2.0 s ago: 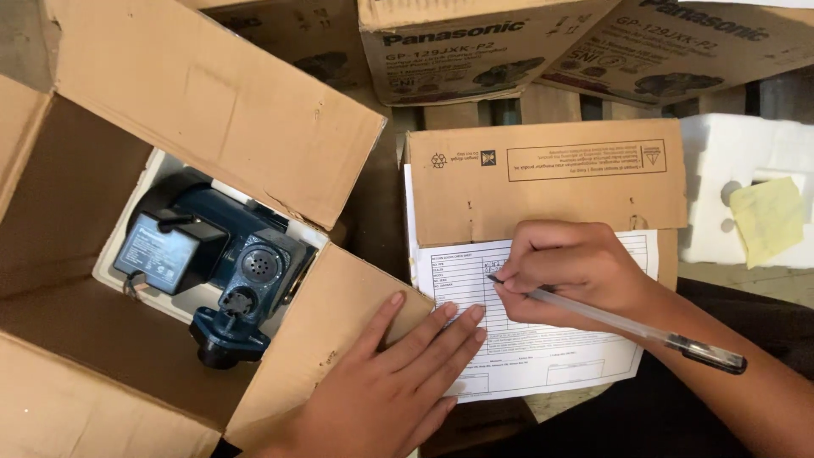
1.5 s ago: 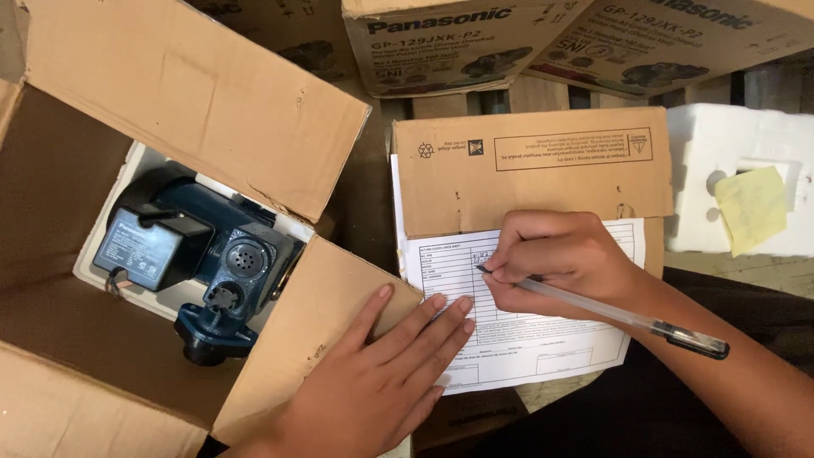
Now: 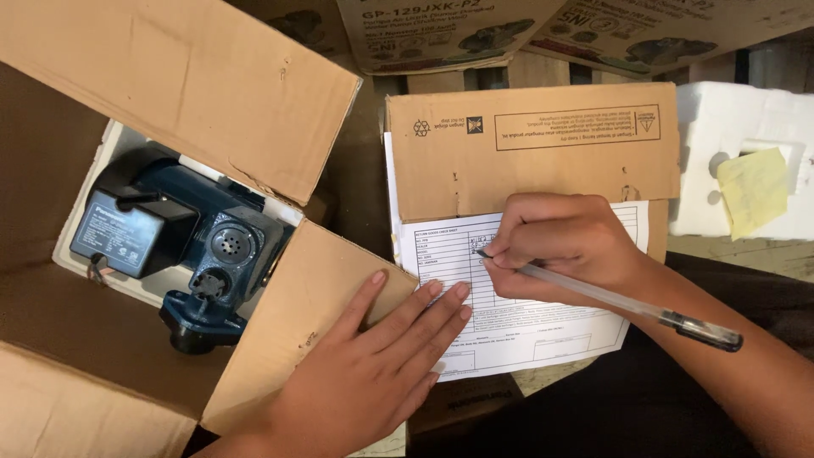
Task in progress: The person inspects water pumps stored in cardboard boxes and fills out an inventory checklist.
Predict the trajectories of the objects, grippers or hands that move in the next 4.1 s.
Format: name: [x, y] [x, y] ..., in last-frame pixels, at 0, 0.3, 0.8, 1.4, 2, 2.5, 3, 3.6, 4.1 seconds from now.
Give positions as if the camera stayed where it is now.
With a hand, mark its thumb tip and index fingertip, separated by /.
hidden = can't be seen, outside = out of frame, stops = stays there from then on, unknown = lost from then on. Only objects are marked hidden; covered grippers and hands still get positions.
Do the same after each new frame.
clear ballpoint pen with black cap: [605, 296] [607, 297] [620, 298] [616, 295] [617, 296] [617, 299] [620, 300] [627, 304] [641, 300]
right hand: [481, 266]/[514, 270] [482, 267]/[515, 271] [492, 265]/[519, 270] [491, 263]/[525, 271] [492, 264]/[529, 269] [492, 261]/[528, 269] [494, 259]/[533, 270] [499, 262]/[541, 269] [506, 264]/[545, 269]

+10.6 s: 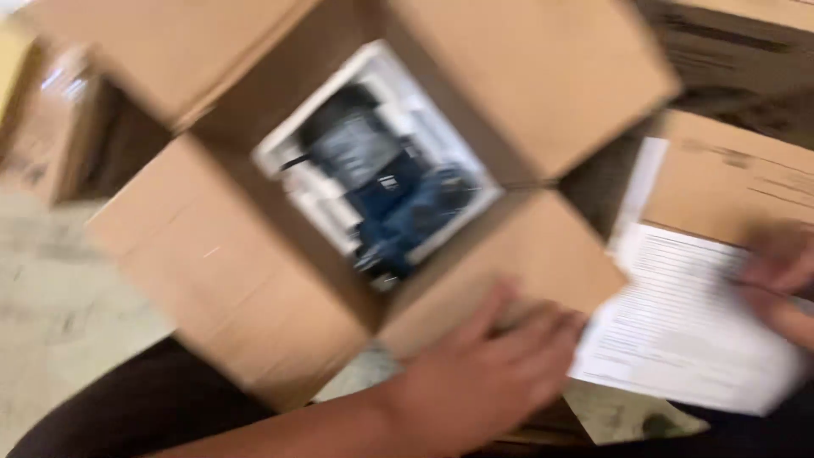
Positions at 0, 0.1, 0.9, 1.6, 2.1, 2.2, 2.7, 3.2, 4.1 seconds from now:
left hand: [539, 378]/[581, 339] [539, 376]/[592, 341] [575, 379]/[634, 315] [572, 374]/[633, 318] [572, 373]/[632, 317] [572, 375]/[633, 319] [567, 374]/[633, 319] [572, 370]/[636, 313] [540, 371]/[611, 319]
right hand: [750, 297]/[768, 293] [741, 298]/[776, 308] [736, 291]/[766, 306] [728, 293]/[769, 309] [731, 288]/[784, 310] [731, 288]/[784, 310] [736, 289]/[797, 315] [736, 289]/[786, 308] [736, 300]/[769, 310]

